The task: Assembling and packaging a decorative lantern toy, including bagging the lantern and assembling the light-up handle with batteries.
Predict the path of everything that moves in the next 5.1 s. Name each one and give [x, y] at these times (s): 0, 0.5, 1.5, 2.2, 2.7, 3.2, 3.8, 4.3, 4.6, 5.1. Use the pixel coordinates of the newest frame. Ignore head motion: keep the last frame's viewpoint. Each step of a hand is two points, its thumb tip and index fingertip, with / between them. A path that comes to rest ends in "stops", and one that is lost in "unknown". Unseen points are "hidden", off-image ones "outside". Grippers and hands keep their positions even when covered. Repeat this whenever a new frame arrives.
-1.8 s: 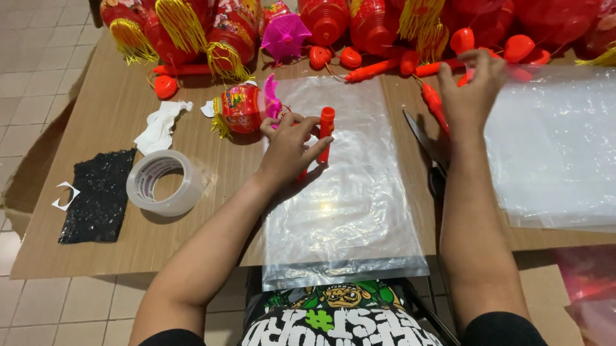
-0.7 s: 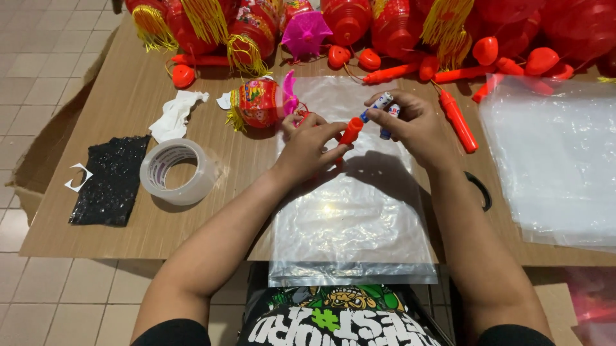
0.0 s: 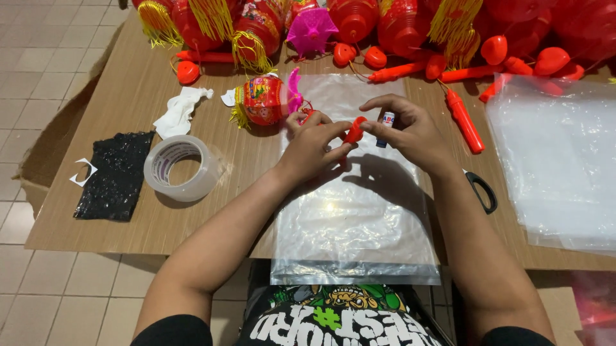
small red lantern with pink roof and yellow tassel: [266, 101] [266, 101] [266, 101] [252, 109] [250, 105] [247, 100] stops
red tube handle: [353, 135] [359, 140] [361, 120] [358, 122] [355, 133] [352, 133] [346, 131] [345, 132] [347, 131] [349, 137]
red handle cap: [315, 171] [315, 171] [315, 171] [321, 146] [328, 133] [331, 135] [324, 133] stops
blue and white AA battery: [385, 128] [389, 115] [373, 97] [345, 112] hidden hidden hidden hidden hidden hidden
left hand: [353, 146]/[353, 129] [357, 149]/[358, 132] [347, 147]/[344, 121] [324, 162]/[326, 148] [332, 138]/[335, 127] [332, 131]/[335, 129] [325, 124]/[322, 147] [327, 125]/[325, 148] [332, 134]/[335, 133] [330, 144]/[333, 128]
right hand: [361, 125]/[364, 104] [371, 98]/[385, 106] [357, 116]/[360, 107] [345, 132]/[346, 115] [346, 145]/[342, 127] [343, 144]/[340, 127] [342, 142]/[340, 124] [342, 142]/[340, 126] [339, 141]/[340, 127] [332, 147]/[335, 128]

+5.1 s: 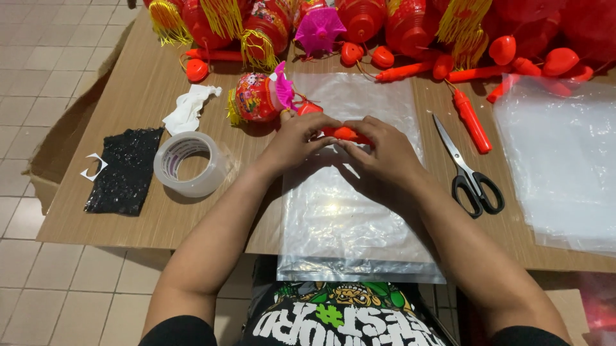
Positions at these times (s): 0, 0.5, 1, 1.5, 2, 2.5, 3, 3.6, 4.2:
right hand: [340, 145]/[343, 127] [351, 149]/[368, 118] [358, 149]/[367, 130] [358, 151]/[362, 127] [363, 129]/[358, 127] [363, 136]/[360, 135] [363, 135]/[356, 139] [365, 128]/[360, 139] [360, 131]/[359, 143]

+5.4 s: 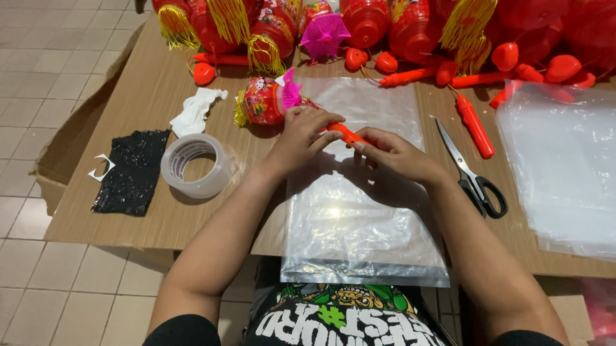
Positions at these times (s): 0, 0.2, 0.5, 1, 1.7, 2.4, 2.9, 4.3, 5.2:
small red lantern with pink roof and yellow tassel: [266, 101] [266, 101] [284, 103] [300, 99] [320, 93] [343, 96] [324, 80] [322, 79] [315, 100]
red tube handle: [358, 143] [358, 135] [391, 109] [402, 105] [413, 100] [416, 96] [414, 101] [411, 111] [391, 118]
red handle cap: [336, 128] [337, 120] [374, 79] [388, 69] [405, 61] [412, 60] [409, 63] [409, 74] [386, 82]
left hand: [343, 136]/[343, 119] [344, 136]/[341, 106] [319, 122]/[280, 63] [302, 128]/[294, 77] [291, 96]/[308, 87] [338, 129]/[319, 84] [319, 108]/[321, 90] [305, 105]/[326, 97] [296, 94]/[303, 92]
right hand: [355, 144]/[344, 145] [359, 138]/[348, 140] [389, 108]/[383, 116] [404, 99]/[389, 105] [415, 90]/[400, 98] [422, 84]/[402, 96] [421, 86]/[402, 99] [420, 85]/[401, 114] [392, 101]/[377, 104]

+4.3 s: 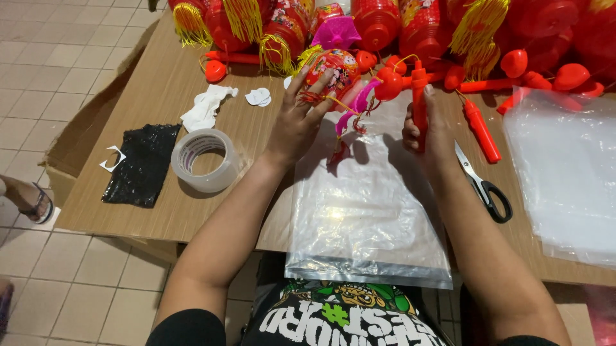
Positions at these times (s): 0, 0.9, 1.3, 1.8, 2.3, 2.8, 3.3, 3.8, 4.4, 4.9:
small red lantern with pink roof and yellow tassel: [334, 78] [325, 98] [324, 110] [303, 104] [295, 100] stops
red tube handle: [420, 112] [399, 120] [374, 138] [387, 136] [367, 148] [357, 148] [355, 141] [351, 143] [353, 138] [353, 138]
red handle cap: [419, 76] [395, 83] [358, 104] [369, 103] [347, 118] [340, 115] [336, 115] stops
left hand: [314, 104]/[336, 96] [306, 93]/[313, 91] [310, 94]/[310, 106] [332, 112]/[333, 104] [347, 114]/[358, 118] [339, 102]/[348, 111] [339, 102]/[339, 110] [343, 108]/[335, 118] [339, 105]/[331, 118] [339, 106]/[329, 121]
right hand: [429, 87]/[409, 115] [401, 102]/[386, 105] [367, 141]/[364, 117] [383, 132]/[375, 126] [366, 143]/[347, 140] [352, 145]/[342, 145] [344, 151]/[359, 145] [337, 163]/[345, 160] [348, 147]/[353, 143] [347, 149]/[352, 139]

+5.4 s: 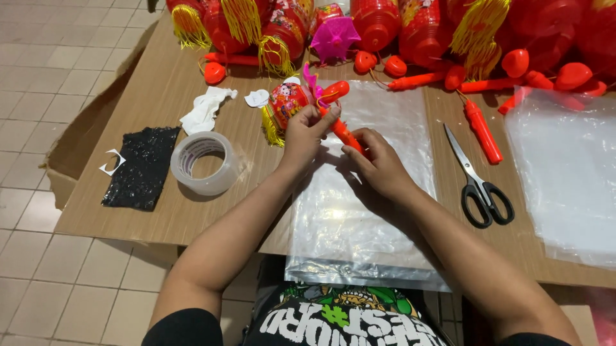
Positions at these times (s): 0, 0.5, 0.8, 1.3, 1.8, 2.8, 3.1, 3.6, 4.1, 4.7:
red tube handle: [348, 140] [349, 141] [356, 144] [382, 121] [379, 123] [396, 114] [387, 133] [391, 136] stops
red handle cap: [332, 119] [328, 121] [322, 123] [350, 134] hidden hidden hidden hidden hidden hidden
blue and white AA battery: hidden hidden hidden hidden hidden [340, 129] [345, 130] [347, 158] [350, 137] [354, 134]
blue and white AA battery: hidden hidden [335, 129] [360, 119] [345, 138] [342, 139] [342, 140] [360, 151] [462, 83] [503, 102]
left hand: [336, 108]/[326, 124] [337, 111]/[327, 126] [328, 102]/[315, 125] [344, 125]/[333, 129] [326, 106]/[363, 130] [341, 119]/[359, 129] [344, 123]/[349, 133] [357, 143]/[352, 156] [349, 130]/[349, 137] [347, 131]/[359, 133]
right hand: [343, 147]/[346, 138] [343, 146]/[344, 139] [347, 153]/[356, 143] [380, 132]/[383, 115] [381, 131]/[382, 117] [401, 123]/[403, 108] [379, 135]/[386, 115] [355, 156]/[347, 132] [463, 86]/[467, 81] [493, 105]/[500, 102]

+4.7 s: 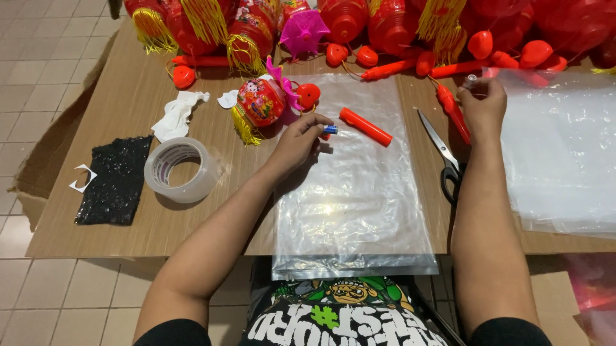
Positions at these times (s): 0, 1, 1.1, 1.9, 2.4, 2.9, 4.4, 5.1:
red tube handle: [366, 127] [366, 127] [366, 127] [366, 127] [366, 127] [366, 127] [351, 130] [350, 132]
blue and white AA battery: [328, 129] [324, 126] [324, 126] [371, 103] [496, 81] [475, 96] [468, 98] [468, 98]
blue and white AA battery: [469, 85] [461, 96] stops
left hand: [321, 126]/[333, 127] [328, 126]/[323, 109] [327, 126]/[322, 114] [336, 134]/[335, 116] [322, 141]/[330, 128] [321, 142]/[324, 132] [325, 133]/[328, 123] [324, 129]/[325, 123]
right hand: [461, 89]/[467, 85] [467, 82]/[492, 74] [476, 74]/[496, 72] [366, 121]/[370, 95] [489, 91]/[500, 77] [466, 103]/[477, 92] [356, 143]/[350, 123] [349, 144]/[346, 126]

